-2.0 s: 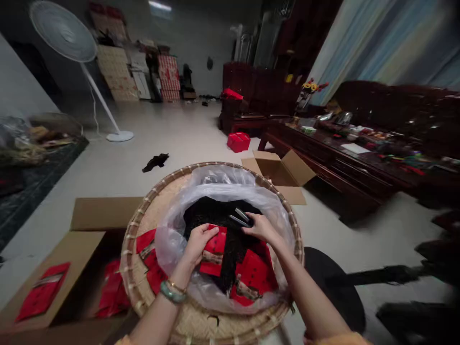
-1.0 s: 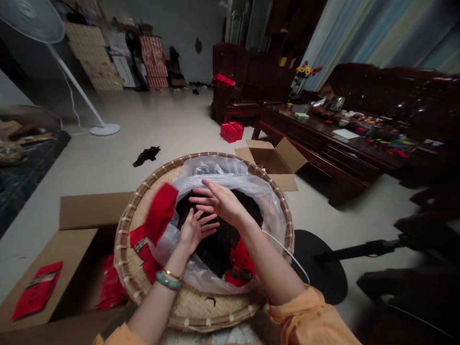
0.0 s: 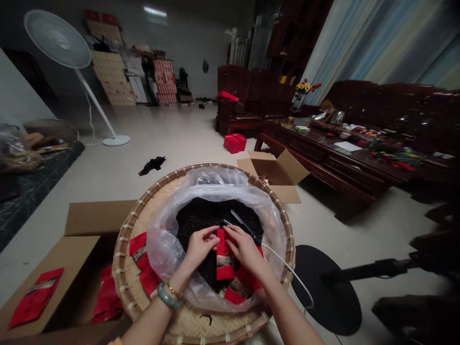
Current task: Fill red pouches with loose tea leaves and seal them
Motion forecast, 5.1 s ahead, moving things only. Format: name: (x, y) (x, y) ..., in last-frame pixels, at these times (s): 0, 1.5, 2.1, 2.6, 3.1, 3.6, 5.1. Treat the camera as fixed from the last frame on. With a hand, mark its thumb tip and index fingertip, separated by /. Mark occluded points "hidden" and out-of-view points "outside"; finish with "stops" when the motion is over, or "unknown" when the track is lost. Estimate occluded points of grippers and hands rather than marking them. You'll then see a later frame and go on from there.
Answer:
red tea pouch: (225, 255) (210, 243) (207, 244) (207, 247) (211, 235) (209, 231) (188, 227)
left hand: (220, 239)/(220, 228) (211, 230)/(213, 227) (212, 229)/(218, 242) (212, 236)/(213, 240) (213, 250)/(213, 221) (211, 241)/(209, 220) (183, 215)/(197, 219)
right hand: (229, 240)/(221, 227) (218, 224)/(217, 228) (212, 241)/(213, 236) (212, 256)/(209, 253) (219, 229)/(210, 233) (213, 217)/(208, 234) (211, 250)/(206, 230)

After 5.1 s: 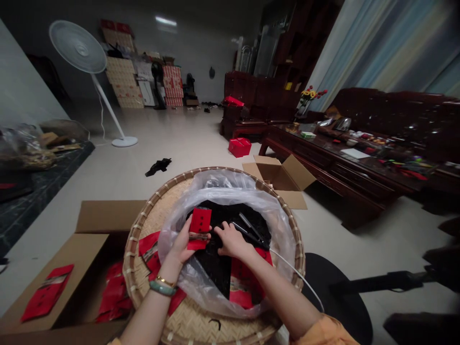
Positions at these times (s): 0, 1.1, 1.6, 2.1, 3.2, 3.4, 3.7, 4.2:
red tea pouch: (199, 228) (214, 227) (214, 227) (214, 228) (213, 230) (213, 228) (214, 230) (215, 235)
handful of dark tea leaves: hidden (226, 199) (223, 212) (217, 216) hidden hidden hidden hidden
left hand: (194, 216)/(207, 221) (223, 233)/(213, 215) unknown
right hand: (219, 253)/(214, 232) (224, 208)/(221, 198) (220, 220)/(215, 210) (224, 211)/(213, 209) (219, 230)/(215, 226) (222, 229)/(217, 222) (222, 226)/(220, 225) (220, 219)/(221, 217)

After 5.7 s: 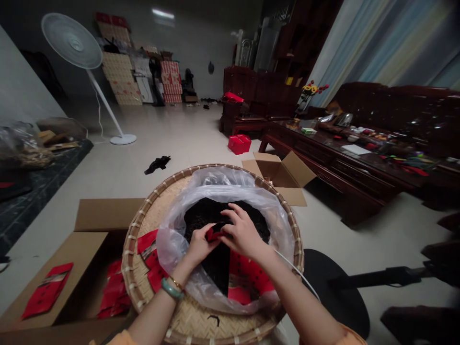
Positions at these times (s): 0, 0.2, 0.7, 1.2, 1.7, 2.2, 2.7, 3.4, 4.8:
red tea pouch: (213, 235) (216, 233) (217, 236) (218, 247) (216, 246) (217, 248) (217, 253) (217, 251) (214, 249)
black handheld heat sealer: hidden hidden hidden hidden (244, 224) (238, 225) (228, 232) (228, 229) (226, 226)
left hand: (221, 239)/(220, 229) (224, 240)/(220, 229) (225, 241)/(220, 229) (220, 228)/(221, 232) (224, 236)/(223, 230) (225, 239)/(225, 234) (226, 241)/(226, 236) (211, 222)/(220, 222) (210, 219)/(217, 219)
right hand: (221, 237)/(222, 233) (219, 231)/(216, 222) (220, 221)/(219, 215) (221, 226)/(222, 228) (245, 231)/(245, 215) (239, 230)/(234, 219) (229, 232)/(222, 227) (227, 230)/(221, 225) (226, 228)/(219, 224)

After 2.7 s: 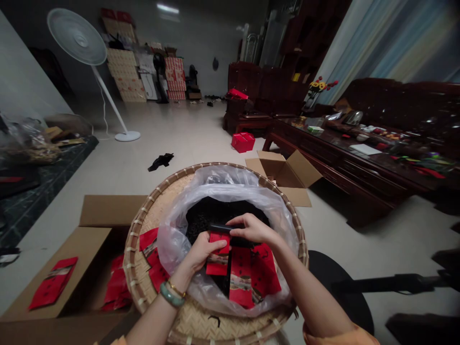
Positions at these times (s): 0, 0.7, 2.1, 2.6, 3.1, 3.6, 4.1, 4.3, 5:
red tea pouch: (218, 254) (218, 252) (215, 250) (215, 250) (215, 250) (213, 249) (214, 251) (212, 247) (215, 251)
black handheld heat sealer: (230, 233) (230, 229) (228, 227) (228, 227) (227, 228) (228, 227) (233, 225) (244, 221) (253, 236)
left hand: (228, 242)/(227, 236) (213, 222)/(221, 222) (211, 219)/(219, 219) (211, 219)/(219, 219) (211, 219)/(219, 219) (212, 221)/(218, 219) (222, 236)/(223, 227) (218, 228)/(218, 226) (214, 224)/(215, 235)
right hand: (230, 233)/(224, 227) (229, 230)/(223, 225) (227, 229)/(221, 224) (227, 229)/(220, 224) (226, 229)/(220, 224) (225, 228)/(220, 224) (233, 231)/(228, 219) (243, 230)/(239, 217) (219, 228)/(221, 230)

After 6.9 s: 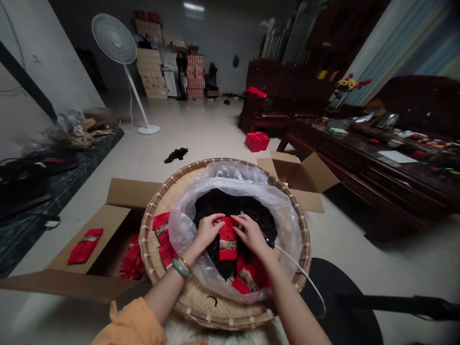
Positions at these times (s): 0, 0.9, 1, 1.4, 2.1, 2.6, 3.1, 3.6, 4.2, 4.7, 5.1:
red tea pouch: (228, 239) (227, 258) (227, 255) (226, 246) (234, 255) (217, 246) (214, 243) (226, 225) (225, 224) (224, 227) (223, 227)
left hand: (224, 223)/(226, 217) (228, 235)/(228, 235) (229, 234)/(230, 233) (229, 229)/(228, 228) (232, 237)/(232, 235) (222, 220)/(232, 234) (224, 222)/(230, 226) (222, 225)/(226, 225) (219, 233)/(219, 235) (220, 218)/(224, 223) (216, 217)/(217, 231)
right hand: (235, 228)/(229, 217) (233, 236)/(233, 238) (233, 231)/(233, 234) (233, 230)/(227, 221) (236, 230)/(235, 234) (232, 229)/(227, 229) (221, 235)/(222, 232) (231, 225)/(231, 227) (232, 229)/(223, 224) (234, 226)/(220, 228) (236, 223)/(223, 229)

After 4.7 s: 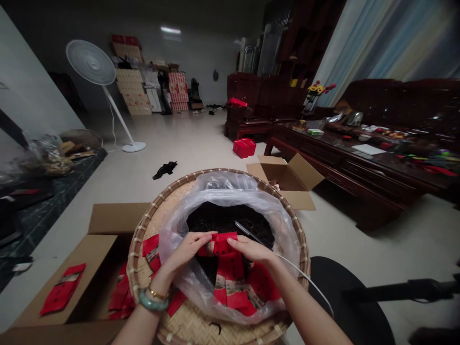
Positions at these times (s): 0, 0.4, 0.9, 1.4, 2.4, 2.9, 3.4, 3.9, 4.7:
red tea pouch: (218, 243) (217, 244) (214, 243) (208, 245) (200, 244) (199, 244) (197, 240) (199, 236) (210, 237)
left hand: (213, 234)/(219, 238) (209, 233)/(212, 248) (216, 253)/(219, 227) (208, 234)/(217, 235) (195, 236)/(209, 233) (192, 237)/(206, 235) (191, 236)/(205, 227) (207, 243)/(204, 223) (221, 247)/(211, 223)
right hand: (228, 240)/(215, 244) (230, 237)/(218, 245) (216, 240)/(212, 252) (225, 214)/(222, 226) (214, 250)/(211, 223) (215, 254)/(209, 230) (219, 246)/(215, 231) (223, 235)/(218, 225) (224, 231)/(211, 225)

